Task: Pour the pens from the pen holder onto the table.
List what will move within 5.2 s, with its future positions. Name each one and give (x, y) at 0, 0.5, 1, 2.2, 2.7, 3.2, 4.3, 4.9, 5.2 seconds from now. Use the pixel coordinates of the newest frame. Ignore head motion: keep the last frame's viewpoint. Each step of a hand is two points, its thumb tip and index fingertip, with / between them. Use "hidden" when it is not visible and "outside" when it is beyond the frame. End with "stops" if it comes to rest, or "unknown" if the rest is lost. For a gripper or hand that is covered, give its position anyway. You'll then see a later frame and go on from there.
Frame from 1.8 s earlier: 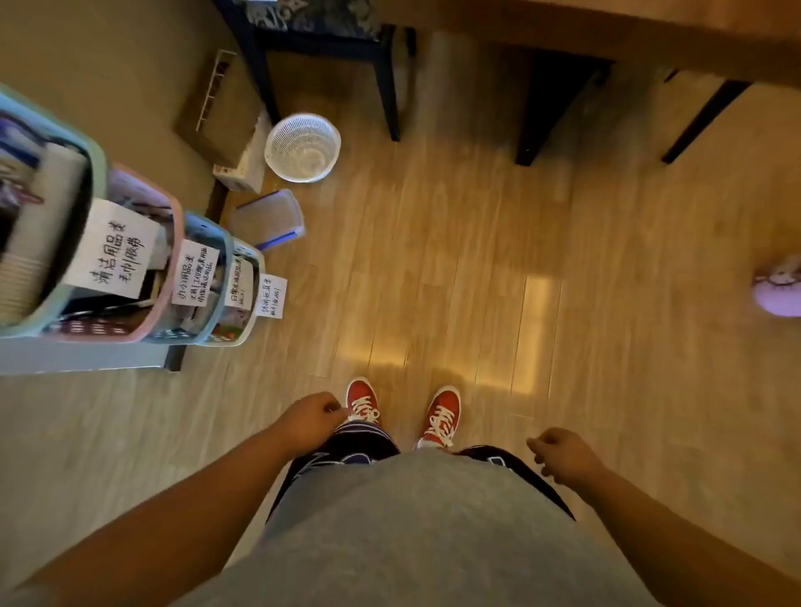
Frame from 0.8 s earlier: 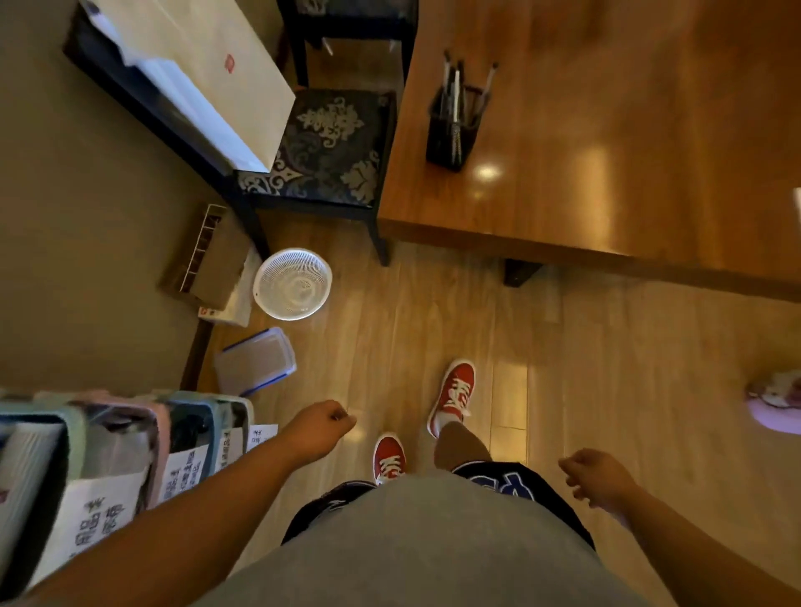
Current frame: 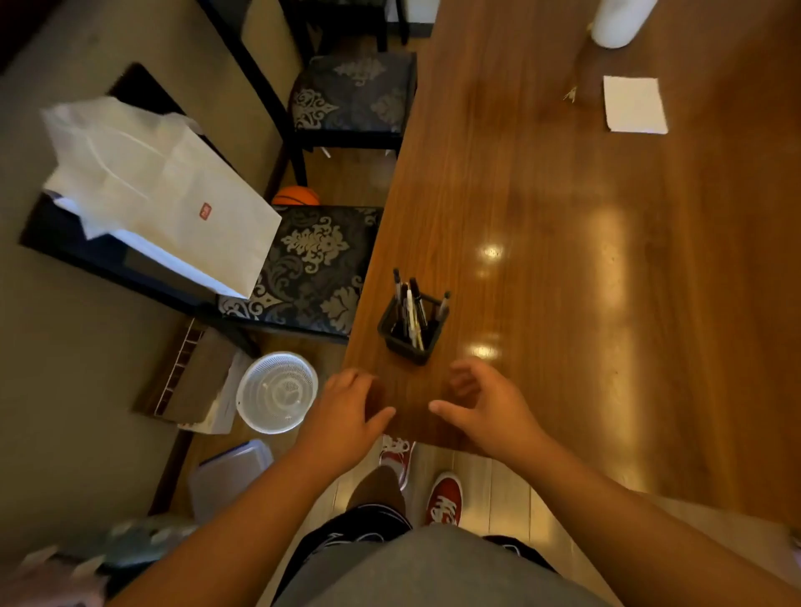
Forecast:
black mesh pen holder: (413, 327) (415, 337) (471, 321) (559, 349) (567, 352) (573, 376) (441, 317) (430, 320) (430, 320)
clear pen with black grip: (442, 309) hidden hidden hidden hidden (576, 306) (583, 321) stops
black marker: hidden hidden hidden hidden hidden (567, 315) (570, 330) stops
yellow pen: hidden hidden hidden (556, 310) (557, 304) (558, 293) stops
bunch of black and white pens: (411, 310) (411, 323) (472, 301) (543, 306) (539, 302) stops
left hand: (394, 405)/(378, 375) (404, 368)/(396, 303) (421, 360)/(426, 302) (469, 330)/(483, 282) (465, 327)/(478, 282) (455, 337)/(464, 294) (381, 382)/(388, 343) (460, 415)/(457, 407) (538, 410)/(548, 381)
right hand: (430, 406)/(443, 364) (399, 348)/(423, 297) (447, 331)/(483, 287) (542, 326)/(597, 317) (546, 326)/(590, 330) (549, 348)/(596, 350) (427, 344)/(450, 297) (560, 360)/(566, 356) (593, 343)/(596, 348)

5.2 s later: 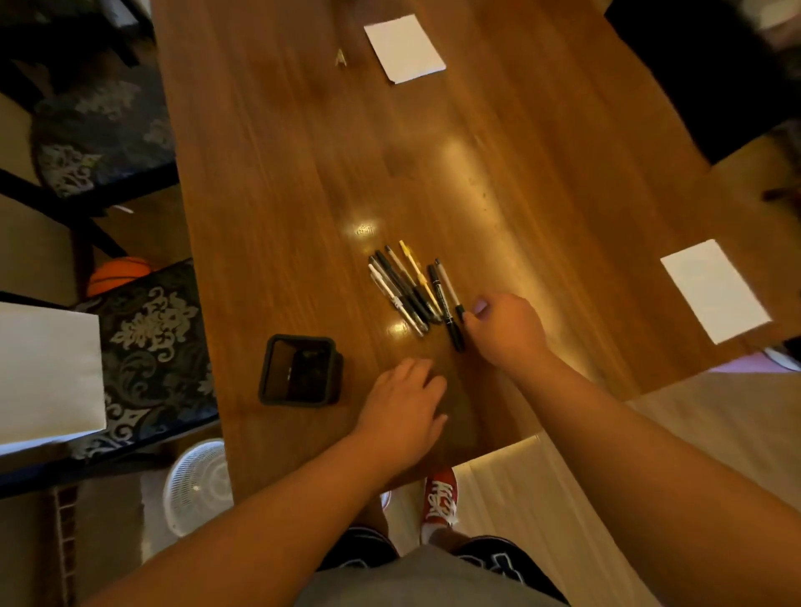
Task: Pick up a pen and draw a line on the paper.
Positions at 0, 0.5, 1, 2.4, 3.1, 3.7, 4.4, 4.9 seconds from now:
clear pen with black grip: (451, 290) (472, 296) (753, 453) outside (756, 237) (736, 237) (748, 241) (751, 236)
left hand: (447, 409)/(444, 372) (447, 403)/(441, 369) (654, 461)/(637, 423) (758, 279)/(760, 298) (748, 301)/(723, 293) (737, 306)/(719, 301) (742, 303)/(718, 301) (746, 300)/(720, 294)
right hand: (468, 312)/(473, 314) (480, 321)/(494, 329) (699, 438)/(704, 448) outside (728, 248)/(732, 245) (714, 249)/(717, 245) (722, 253)/(724, 248) (729, 243)/(725, 241)

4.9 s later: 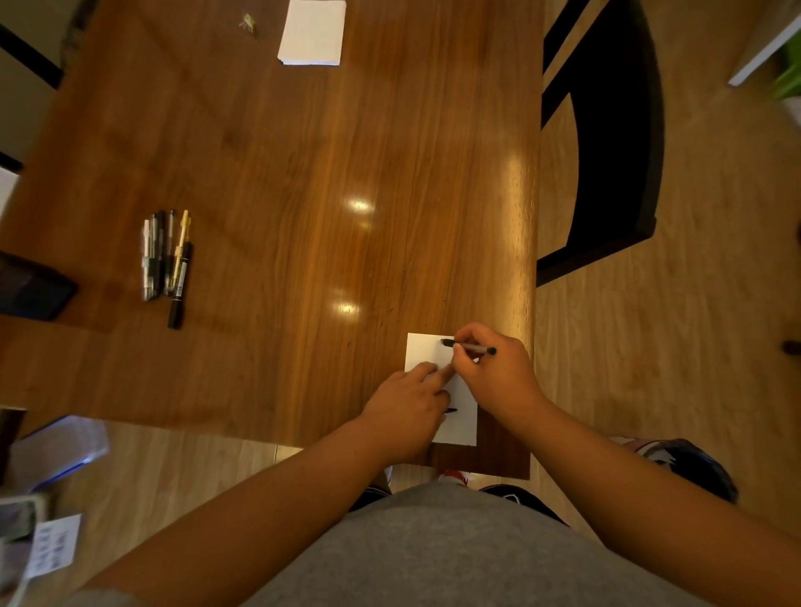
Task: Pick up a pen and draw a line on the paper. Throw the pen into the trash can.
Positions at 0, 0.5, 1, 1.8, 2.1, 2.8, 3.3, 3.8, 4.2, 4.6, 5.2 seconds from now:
clear pen with black grip: (469, 347) (471, 353) (490, 351) (505, 353) (507, 356) (566, 362) (555, 369) (769, 530) outside (736, 546) hidden
left hand: (447, 410)/(446, 394) (452, 413)/(451, 396) (461, 414)/(455, 396) (467, 416)/(462, 397) (468, 415)/(463, 396) (472, 371)/(475, 374) (488, 378)/(494, 388) (685, 499)/(688, 521) outside (638, 504)/(630, 494) (579, 454)/(571, 447)
right hand: (454, 345)/(453, 341) (456, 352)/(453, 346) (474, 349)/(473, 345) (488, 351)/(486, 347) (490, 353)/(488, 351) (552, 352)/(541, 365) (543, 355)/(531, 371) (758, 504)/(736, 514) outside (729, 537)/(722, 541) (667, 502)/(664, 507)

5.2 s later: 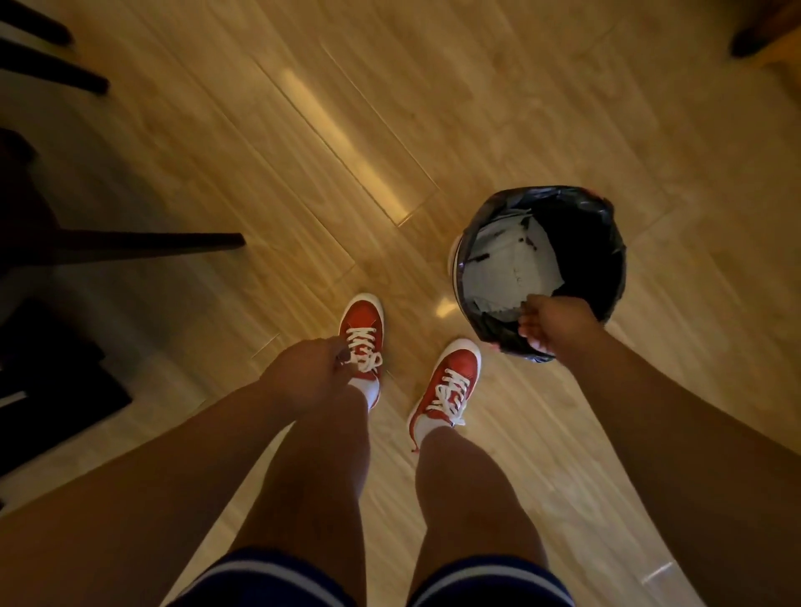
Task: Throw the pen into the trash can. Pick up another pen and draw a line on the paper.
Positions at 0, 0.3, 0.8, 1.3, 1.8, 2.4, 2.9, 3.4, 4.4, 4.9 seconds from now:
left hand: (354, 363)/(346, 357) (331, 402)/(325, 396) outside outside outside outside outside unknown
right hand: (526, 300)/(523, 312) (512, 365)/(510, 385) outside unknown

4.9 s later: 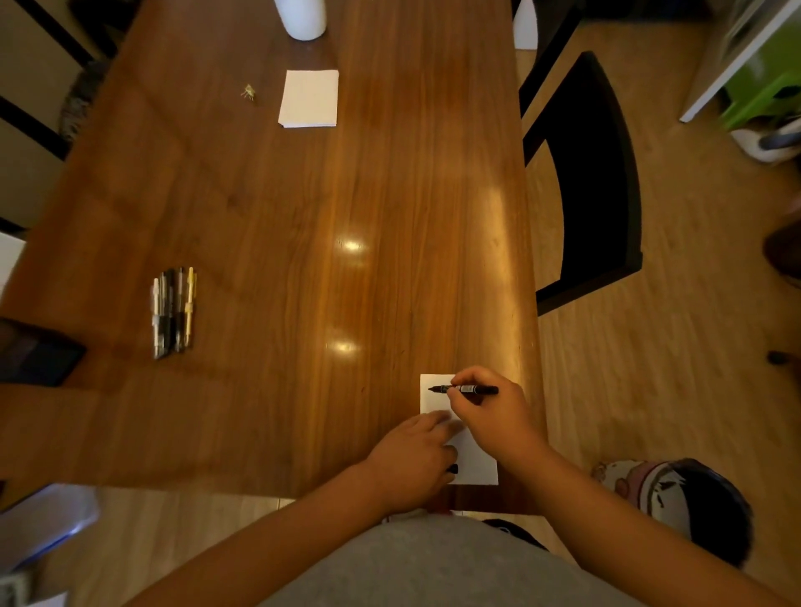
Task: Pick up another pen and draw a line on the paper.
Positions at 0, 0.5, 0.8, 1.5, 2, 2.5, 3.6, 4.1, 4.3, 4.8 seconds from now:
black marker: (464, 389) (465, 386) (475, 388) (488, 384) (488, 386) (505, 390) (514, 396) (523, 394) (544, 392) (569, 403)
left hand: (455, 466)/(451, 448) (457, 466)/(456, 446) (459, 465)/(455, 443) (461, 463)/(457, 442) (465, 461)/(459, 441) (469, 458)/(462, 440) (481, 455)/(472, 439) (480, 455)/(471, 436) (479, 453)/(473, 432) (495, 436)/(489, 430)
right hand: (450, 388)/(450, 384) (451, 386)/(450, 380) (459, 388)/(460, 384) (474, 382)/(475, 380) (475, 384)/(476, 381) (491, 388)/(491, 385) (499, 394)/(500, 390) (507, 390)/(508, 390) (527, 385)/(527, 384) (556, 393)/(549, 406)

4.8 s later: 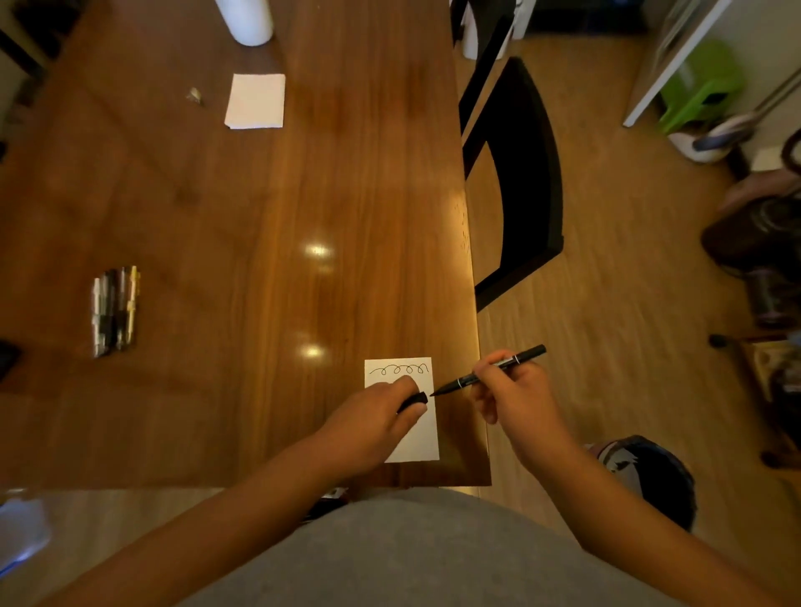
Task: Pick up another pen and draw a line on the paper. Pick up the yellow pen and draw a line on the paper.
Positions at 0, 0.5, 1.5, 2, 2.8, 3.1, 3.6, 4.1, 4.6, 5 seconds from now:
black marker: (489, 370) (455, 374) (417, 314) stops
yellow pen: (131, 304) (131, 304) (131, 304) (131, 304) (131, 304) (131, 304) (131, 304) (144, 311) (245, 402) (390, 415)
left hand: (426, 407)/(422, 403) (428, 400)/(423, 406) (354, 415)/(336, 364) (348, 414)/(333, 367) (153, 410)/(157, 406) (96, 407)/(104, 389) (81, 437)/(92, 382) (81, 439)/(91, 384) (146, 417)/(157, 403) (291, 441)/(291, 426)
right hand: (477, 362)/(470, 373) (448, 366)/(438, 376) (405, 305)/(414, 314) (405, 302)/(422, 324) (237, 400)/(252, 407) (154, 358)/(165, 366) (123, 274)/(141, 279) (138, 289)/(141, 292) (246, 349)/(232, 368) (403, 362)/(383, 386)

